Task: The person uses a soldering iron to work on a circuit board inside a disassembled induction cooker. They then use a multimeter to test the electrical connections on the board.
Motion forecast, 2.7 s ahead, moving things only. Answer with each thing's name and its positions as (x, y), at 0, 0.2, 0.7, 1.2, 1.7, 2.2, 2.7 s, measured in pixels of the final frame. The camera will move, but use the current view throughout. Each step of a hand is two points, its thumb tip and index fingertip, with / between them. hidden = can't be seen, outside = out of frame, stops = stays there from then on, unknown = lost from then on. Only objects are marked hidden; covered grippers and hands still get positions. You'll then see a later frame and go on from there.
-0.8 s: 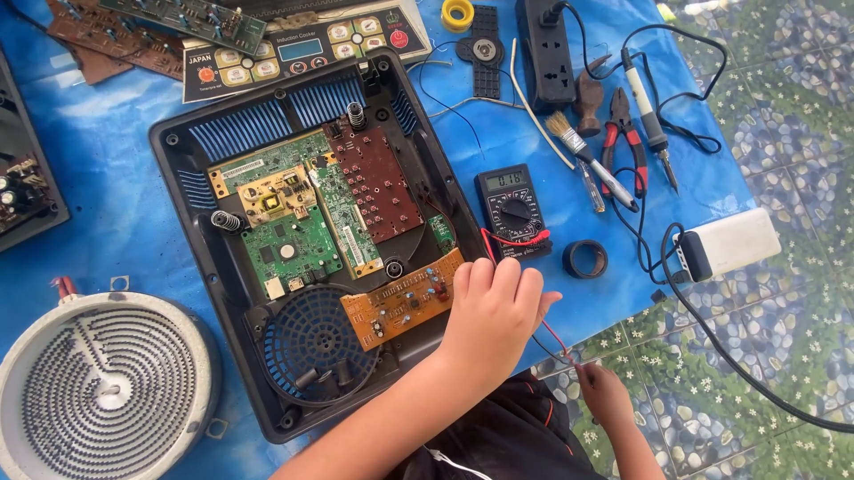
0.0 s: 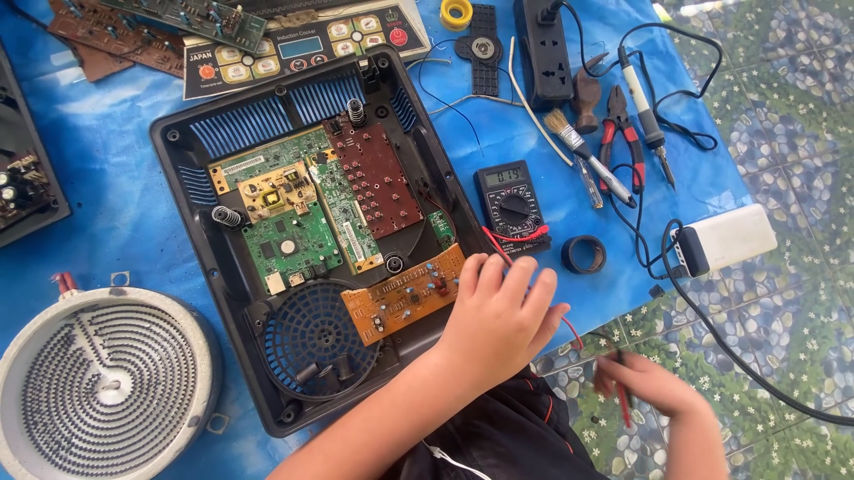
red multimeter test lead with probe: (576, 339) (654, 319) (646, 332) (635, 352) (615, 386) (545, 339) (392, 459)
black multimeter test lead with probe: (607, 357) (661, 357) (684, 353) (692, 391) (600, 356) (536, 347) (700, 319)
left hand: (560, 303)/(548, 275) (579, 337)/(569, 308) (556, 343)/(555, 347) (566, 397)/(596, 388) (520, 405)/(532, 350) (444, 377)/(455, 333) (301, 380)/(299, 367)
right hand: (601, 358)/(605, 389) (702, 405)/(708, 430) unknown

